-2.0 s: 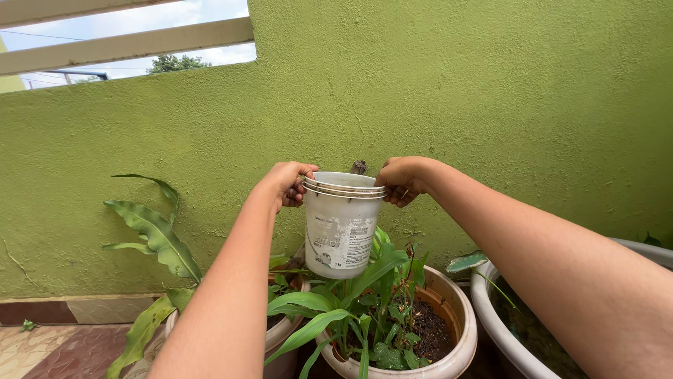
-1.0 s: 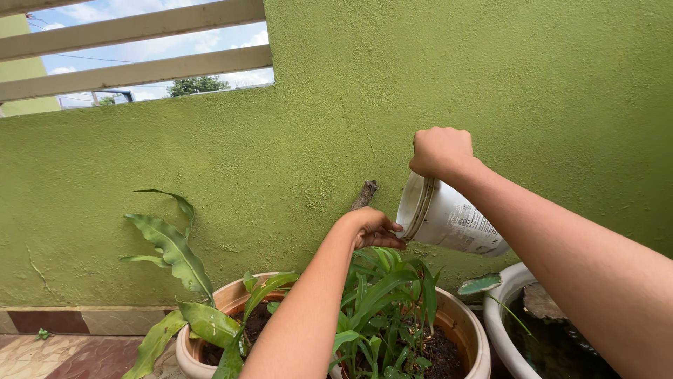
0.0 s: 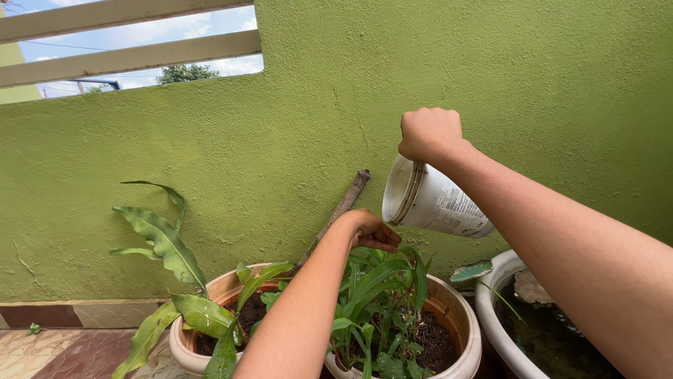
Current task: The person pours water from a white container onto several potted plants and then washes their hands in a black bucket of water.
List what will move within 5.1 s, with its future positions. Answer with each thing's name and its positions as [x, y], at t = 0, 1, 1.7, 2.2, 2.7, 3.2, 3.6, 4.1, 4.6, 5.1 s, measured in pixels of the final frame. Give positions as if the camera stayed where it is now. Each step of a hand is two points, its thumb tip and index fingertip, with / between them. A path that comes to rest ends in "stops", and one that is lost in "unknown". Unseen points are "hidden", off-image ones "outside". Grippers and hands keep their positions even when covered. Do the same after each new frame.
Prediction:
white plastic container: [434, 198] [432, 202] [432, 197] [441, 201] [439, 204] [443, 209] [433, 212] [451, 217] [445, 215] [440, 218]
left hand: [389, 233]/[397, 238] [384, 236]/[394, 236] [385, 241]/[394, 242] [386, 234]/[390, 238] [377, 227]/[383, 231] [360, 233]/[364, 234] [369, 236]/[374, 238] [372, 237]/[376, 238] stops
right hand: [416, 148]/[416, 143] [411, 151]/[411, 147] [408, 150]/[408, 146] [427, 153]/[426, 150] [429, 157]/[427, 156] [422, 163]/[422, 159] [421, 162]/[419, 161] [427, 167]/[428, 163] [431, 165]/[429, 164] [418, 169]/[418, 167]

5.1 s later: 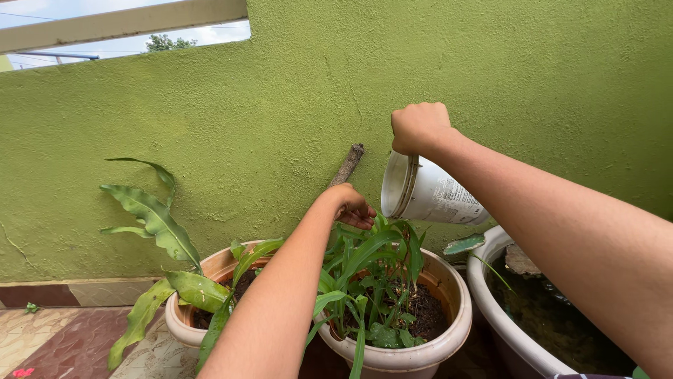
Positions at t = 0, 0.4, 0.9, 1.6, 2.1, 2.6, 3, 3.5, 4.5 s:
white plastic container: [431, 191] [443, 192] [412, 184] [323, 158] [291, 183] [292, 189] [274, 184] [294, 184] [289, 188]
left hand: [367, 214]/[371, 215] [369, 212]/[372, 213] [365, 200]/[369, 204] [233, 175]/[240, 178] [219, 234]/[226, 231] [227, 258]/[234, 255] [229, 256]/[235, 255] [225, 254]/[232, 252] [217, 254]/[224, 253]
right hand: [409, 142]/[409, 139] [427, 142]/[428, 141] [420, 136]/[414, 133] [316, 109]/[315, 105] [287, 152]/[285, 150] [271, 174]/[269, 169] [256, 168]/[246, 160] [295, 152]/[289, 142] [287, 156]/[285, 149]

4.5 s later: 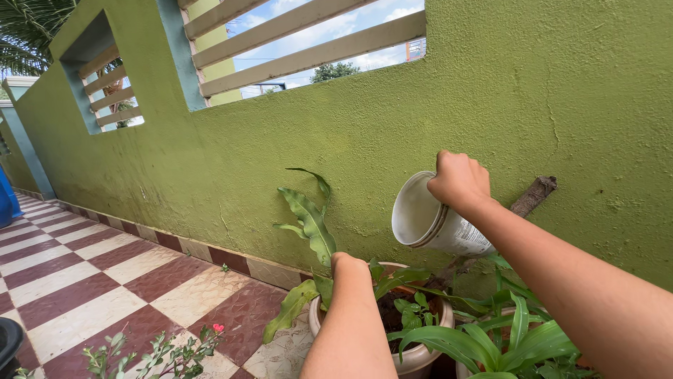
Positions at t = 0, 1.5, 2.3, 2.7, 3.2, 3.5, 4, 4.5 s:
white plastic container: [440, 218] [413, 232] [362, 256] [342, 235] [341, 234] [340, 235] [342, 225] [354, 246]
left hand: [350, 267]/[356, 267] [377, 267]/[383, 273] [349, 222]/[345, 222] [344, 213]/[348, 202] [350, 214]/[352, 201] [351, 213]/[354, 200] [363, 212]/[364, 194] [342, 226]/[335, 213]
right hand: [443, 181]/[440, 172] [434, 190]/[429, 187] [407, 249]/[408, 256] [398, 259]/[396, 267] [390, 257]/[387, 265] [384, 257]/[381, 266] [381, 257]/[375, 262] [397, 247]/[391, 250]

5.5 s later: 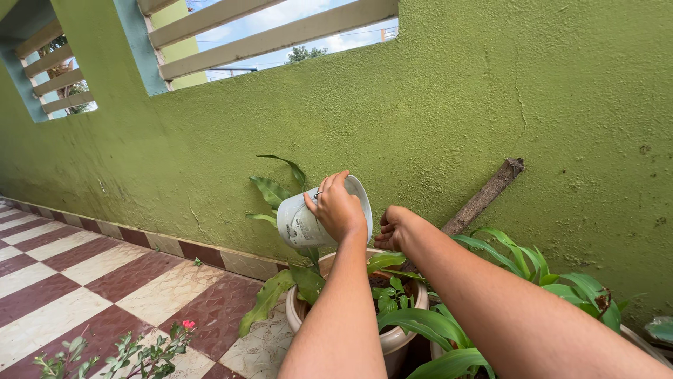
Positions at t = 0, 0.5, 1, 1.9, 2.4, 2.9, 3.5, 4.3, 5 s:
white plastic container: [321, 214] [325, 198] [325, 194] [315, 211] [271, 237] [172, 363] outside outside outside
left hand: [341, 193]/[344, 172] [360, 186]/[366, 168] [367, 186]/[376, 174] [328, 188]/[336, 170] [259, 199]/[274, 187] [171, 310]/[223, 292] outside outside outside
right hand: [382, 219]/[381, 228] [374, 219]/[364, 225] [362, 214]/[355, 223] [392, 212]/[398, 212] [404, 251]/[385, 222] [361, 288]/[342, 256] outside outside outside/[341, 373]

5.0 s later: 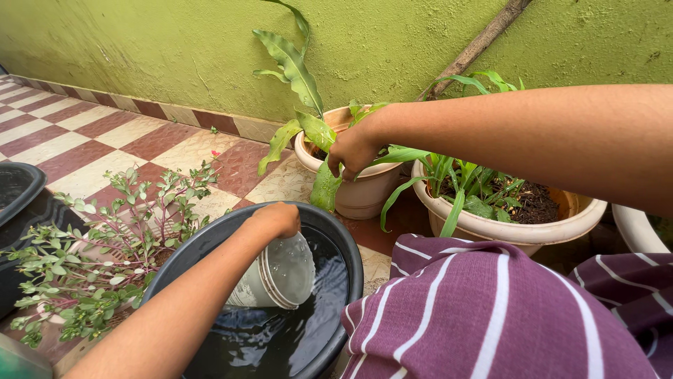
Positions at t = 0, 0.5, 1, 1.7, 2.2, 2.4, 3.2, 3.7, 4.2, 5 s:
white plastic container: [265, 271] [262, 262] [256, 256] [268, 256] [275, 244] [278, 247] [284, 253] [264, 254] [174, 285] [244, 223]
left hand: [294, 229]/[290, 222] [255, 231]/[252, 223] [228, 229]/[232, 234] [235, 239]/[238, 244] [236, 236]/[236, 240] [238, 242]/[235, 243] [246, 240]/[246, 241] [223, 246]/[223, 247] [126, 276]/[121, 269] [212, 212]/[207, 206]
right hand: [349, 185]/[338, 176] [346, 173]/[336, 165] [345, 171]/[336, 164] [345, 169]/[336, 163] [360, 149]/[350, 146] [356, 149]/[346, 144] [378, 129]/[368, 120] [355, 120]/[347, 115] [207, 187]/[200, 176] [218, 187]/[209, 168]

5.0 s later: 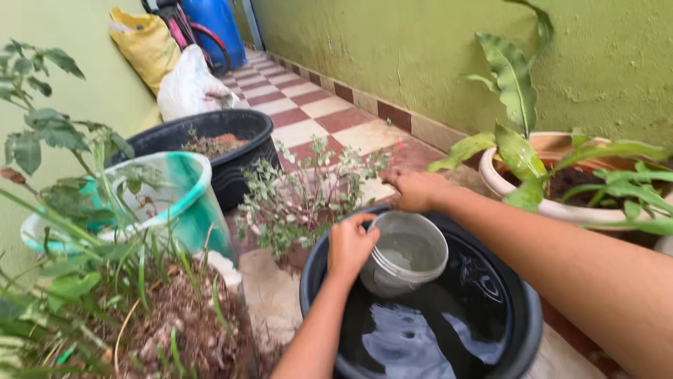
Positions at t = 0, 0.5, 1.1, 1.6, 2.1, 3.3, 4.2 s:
white plastic container: [403, 254] [391, 328] [343, 357] [333, 334] [325, 322] [362, 309] [376, 317]
left hand: [376, 226]/[372, 216] [340, 276]/[339, 259] [311, 295]/[313, 308] [311, 272]/[309, 278] [306, 272]/[309, 279] [332, 294]/[334, 275] [257, 220]/[266, 218]
right hand: [390, 202]/[387, 177] [358, 328]/[359, 293] [376, 337]/[352, 317] [370, 303]/[353, 288] [378, 295]/[362, 284] [371, 265]/[366, 267] [391, 280]/[383, 279]

